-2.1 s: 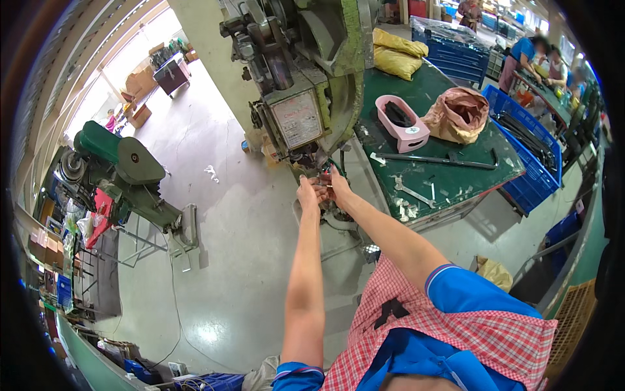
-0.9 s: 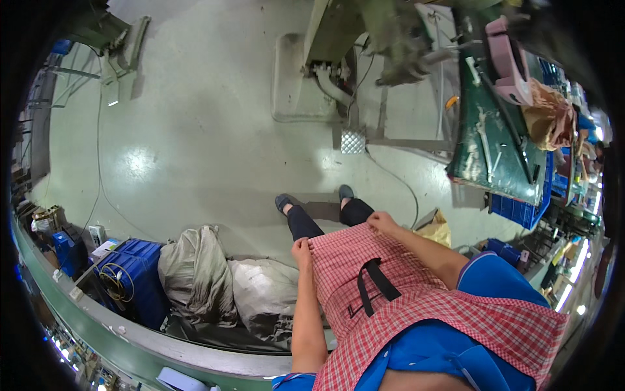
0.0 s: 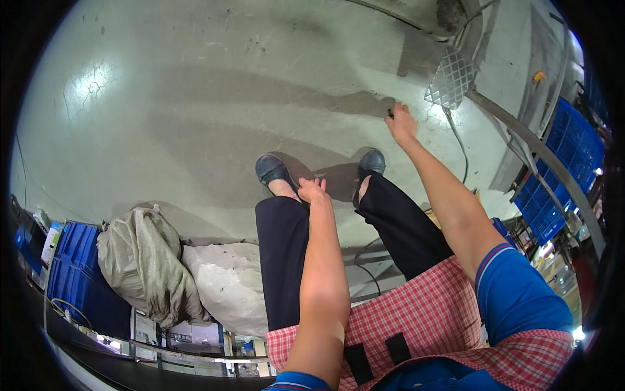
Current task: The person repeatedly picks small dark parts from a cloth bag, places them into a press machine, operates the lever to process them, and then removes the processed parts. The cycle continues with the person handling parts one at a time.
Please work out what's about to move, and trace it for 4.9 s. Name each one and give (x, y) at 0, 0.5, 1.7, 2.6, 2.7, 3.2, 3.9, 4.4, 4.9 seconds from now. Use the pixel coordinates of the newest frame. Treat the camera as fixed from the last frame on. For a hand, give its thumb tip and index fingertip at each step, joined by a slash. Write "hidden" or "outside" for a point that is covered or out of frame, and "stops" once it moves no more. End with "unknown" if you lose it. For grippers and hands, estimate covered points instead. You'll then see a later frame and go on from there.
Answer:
small dark metal pin: (390, 113) (384, 164) hidden hidden hidden hidden hidden hidden hidden
left hand: (300, 178)/(306, 178) (317, 159)/(320, 160) unknown
right hand: (388, 117)/(396, 109) (388, 168)/(379, 160) unknown

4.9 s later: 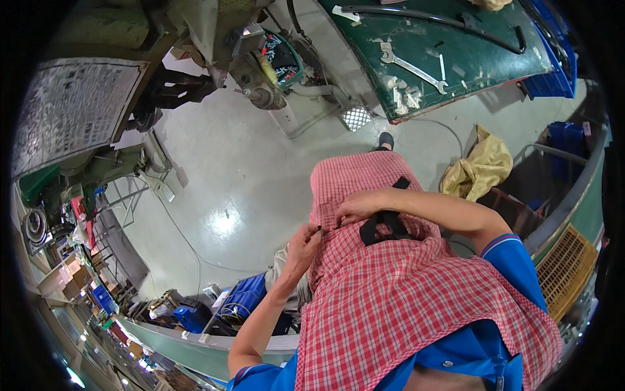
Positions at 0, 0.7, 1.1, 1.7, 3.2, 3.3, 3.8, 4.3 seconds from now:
small dark metal pin: (318, 228) (346, 208) hidden hidden (274, 115) stops
left hand: (318, 232)/(319, 230) (345, 214)/(346, 211) (348, 217)/(346, 215) (275, 128)/(268, 122) (271, 121)/(264, 117) (273, 120)/(265, 115) (275, 119)/(272, 114) (276, 118)/(273, 115)
right hand: (345, 225)/(337, 222) (381, 203)/(381, 198) (378, 206)/(379, 202) (297, 115)/(288, 118) (272, 102)/(284, 118) (276, 102)/(282, 119) (284, 111)/(273, 113) (280, 108)/(279, 120)

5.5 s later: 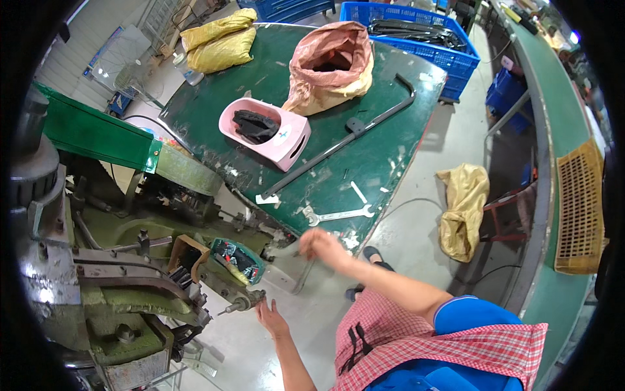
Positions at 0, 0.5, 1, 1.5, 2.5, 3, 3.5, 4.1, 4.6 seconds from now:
small dark metal pin: hidden hidden hidden hidden (249, 300) (280, 306) (287, 275) (288, 272) (290, 267)
left hand: (263, 302)/(258, 296) (263, 301)/(259, 293) (253, 310)/(260, 306) (258, 307)/(265, 304) (214, 319)/(223, 313) (282, 303)/(272, 294) (284, 285)/(285, 280) (289, 281)/(296, 275) (289, 277)/(284, 267)
right hand: (311, 245)/(302, 242) (334, 193)/(327, 184) (302, 264)/(294, 276) (270, 265)/(264, 273) (238, 271)/(226, 286) (278, 251)/(249, 269) (291, 250)/(265, 253) (294, 272)/(285, 274) (302, 272)/(297, 265)

